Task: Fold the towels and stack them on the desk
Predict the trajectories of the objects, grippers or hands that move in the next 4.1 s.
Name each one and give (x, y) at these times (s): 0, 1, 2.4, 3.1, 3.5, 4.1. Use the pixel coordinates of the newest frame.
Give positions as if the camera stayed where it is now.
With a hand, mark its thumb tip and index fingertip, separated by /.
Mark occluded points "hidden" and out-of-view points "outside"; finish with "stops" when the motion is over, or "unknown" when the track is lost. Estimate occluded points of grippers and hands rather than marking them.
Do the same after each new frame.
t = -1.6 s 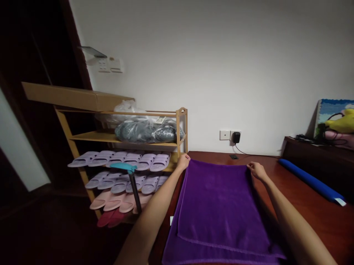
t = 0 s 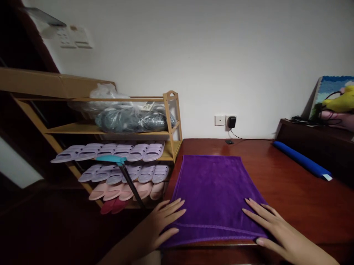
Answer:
right hand: (263, 240)/(248, 212) (282, 251)/(268, 231) (287, 233)/(274, 216) (251, 210)/(244, 188) (239, 192)/(234, 176) (232, 210)/(226, 188)

